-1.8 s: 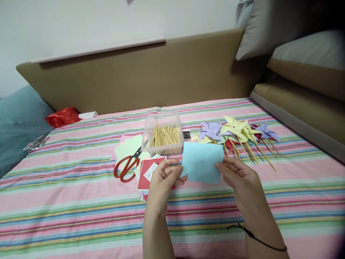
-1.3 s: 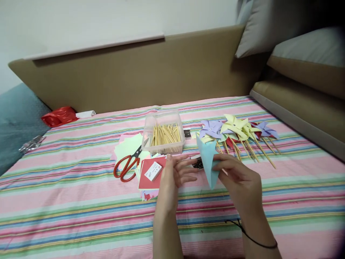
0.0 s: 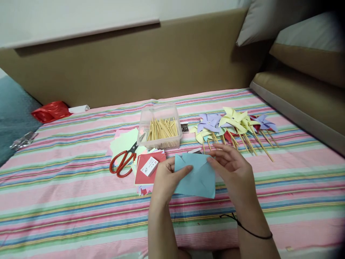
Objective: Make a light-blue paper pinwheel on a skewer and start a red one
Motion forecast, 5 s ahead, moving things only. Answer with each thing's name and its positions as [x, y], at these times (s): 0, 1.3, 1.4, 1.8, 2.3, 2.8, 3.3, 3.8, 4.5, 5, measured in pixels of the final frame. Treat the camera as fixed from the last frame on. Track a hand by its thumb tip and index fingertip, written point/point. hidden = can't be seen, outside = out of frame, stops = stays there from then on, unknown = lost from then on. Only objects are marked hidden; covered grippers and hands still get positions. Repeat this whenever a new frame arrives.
light-blue pinwheel paper: [195, 175] [193, 168] [193, 167] [194, 173] [198, 173] [198, 173] [198, 171] [196, 170] [191, 167] [192, 169]
left hand: [195, 165]/[192, 163] [195, 160]/[190, 160] [194, 159]/[191, 159] [194, 163]/[193, 164] [198, 169]/[194, 163] [198, 167]/[193, 161] [196, 164]/[190, 159] [197, 164]/[189, 157] [192, 162]/[181, 158] [194, 165]/[184, 158]
right hand: [208, 157]/[213, 147] [199, 161]/[197, 154] [199, 162]/[197, 155] [198, 162]/[209, 141] [198, 160]/[210, 142] [198, 159]/[209, 142] [198, 161]/[210, 142] [200, 158]/[210, 142] [198, 167]/[200, 168] [195, 165]/[200, 167]

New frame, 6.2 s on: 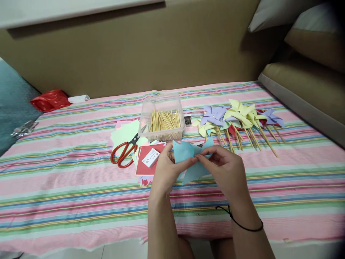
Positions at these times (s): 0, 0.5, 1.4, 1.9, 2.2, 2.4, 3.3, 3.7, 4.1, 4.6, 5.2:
light-blue pinwheel paper: [193, 157] [191, 155] [193, 158] [179, 143] [183, 142] [187, 142] [192, 148] [194, 152] [194, 153] [195, 158] [197, 159]
left hand: [198, 156]/[187, 149] [193, 152]/[180, 145] [194, 157]/[177, 146] [178, 141]/[164, 142] [182, 141]/[167, 143] [189, 143]/[172, 141] [193, 150]/[176, 144] [194, 153]/[179, 141] [197, 155]/[181, 142] stops
right hand: [198, 155]/[202, 157] [194, 155]/[213, 143] [198, 156]/[210, 144] [189, 162]/[187, 156] [190, 156]/[192, 156] [194, 150]/[196, 151] [194, 151]/[212, 135] [196, 156]/[209, 136] [195, 156]/[209, 138] [197, 156]/[209, 135] [198, 158]/[209, 139]

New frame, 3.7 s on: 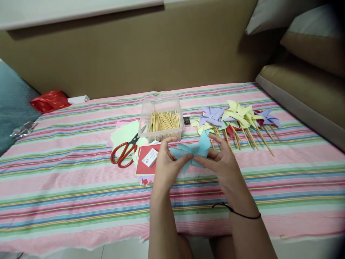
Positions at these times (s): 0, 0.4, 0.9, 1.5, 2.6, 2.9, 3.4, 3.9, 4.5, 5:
light-blue pinwheel paper: [193, 152] [193, 153] [194, 157] [196, 158] [198, 142] [198, 143] [197, 144] [197, 144] [197, 147] [193, 154]
left hand: [193, 153]/[178, 141] [196, 154]/[181, 142] [194, 155]/[179, 143] [196, 156]/[181, 143] [200, 143]/[178, 139] [199, 144]/[178, 141] [199, 145]/[178, 143] [199, 145]/[178, 143] [200, 148]/[182, 142] [196, 153]/[179, 143]
right hand: [195, 155]/[207, 136] [194, 155]/[207, 138] [196, 155]/[207, 135] [196, 157]/[207, 139] [203, 144]/[219, 137] [202, 145]/[219, 136] [199, 147]/[218, 133] [200, 146]/[218, 136] [200, 147]/[215, 137] [194, 154]/[207, 140]

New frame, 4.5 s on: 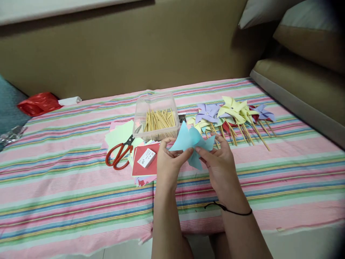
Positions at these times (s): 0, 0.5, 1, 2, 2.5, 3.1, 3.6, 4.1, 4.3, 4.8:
light-blue pinwheel paper: [192, 145] [189, 153] [188, 152] [192, 151] [193, 150] [192, 152] [192, 151] [191, 150] [191, 150] [189, 153]
left hand: [195, 147]/[178, 141] [191, 152]/[175, 142] [183, 145]/[171, 140] [187, 148]/[177, 141] [191, 147]/[174, 139] [192, 150]/[174, 142] [191, 149]/[174, 141] [190, 149]/[172, 141] [188, 149]/[172, 141] [189, 153]/[172, 142]
right hand: [195, 146]/[211, 134] [190, 153]/[203, 138] [189, 149]/[204, 136] [191, 148]/[205, 136] [192, 149]/[206, 136] [191, 152]/[204, 137] [192, 150]/[204, 136] [190, 151]/[203, 135] [191, 151]/[204, 135] [189, 153]/[201, 137]

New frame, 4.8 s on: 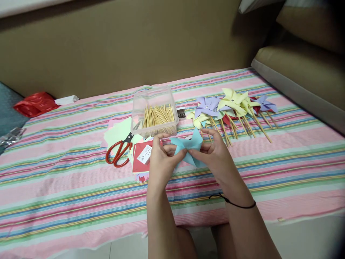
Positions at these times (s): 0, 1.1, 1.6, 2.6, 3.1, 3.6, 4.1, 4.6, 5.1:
light-blue pinwheel paper: [189, 147] [159, 146] [161, 145] [165, 144] [167, 145] [169, 144] [183, 144] stops
small metal thumbtack: hidden hidden hidden hidden [205, 165] [197, 159] [186, 149] hidden hidden
left hand: [189, 148]/[171, 137] [156, 145]/[136, 142] [158, 145]/[139, 142] [161, 145]/[141, 141] [163, 145]/[143, 140] [165, 146]/[145, 140] [181, 146]/[162, 137] [186, 146]/[166, 135] [187, 146]/[167, 134]
right hand: [188, 148]/[201, 131] [203, 141]/[201, 142] [199, 142]/[193, 143] [198, 141]/[195, 144] [210, 161]/[208, 165] [206, 158]/[206, 162] [190, 151]/[189, 151] stops

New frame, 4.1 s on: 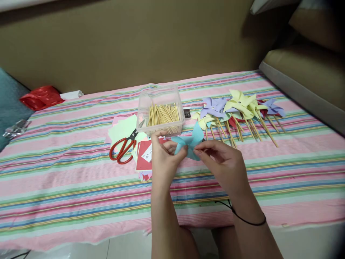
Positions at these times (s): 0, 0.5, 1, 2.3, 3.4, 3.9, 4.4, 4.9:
light-blue pinwheel paper: [190, 144] [192, 143] [192, 143] [196, 144] [196, 146] [197, 147] [199, 147] [200, 144]
left hand: [188, 146]/[168, 135] [193, 146]/[173, 133] [194, 146]/[174, 133] [195, 147]/[175, 133] [193, 149]/[169, 128] [196, 148]/[174, 130] stops
right hand: [197, 151]/[196, 151] [198, 148]/[197, 149] [197, 149]/[196, 150] [196, 149]/[208, 134] [196, 149]/[216, 122] [196, 148]/[217, 124] [199, 147]/[220, 122] [198, 147]/[216, 123]

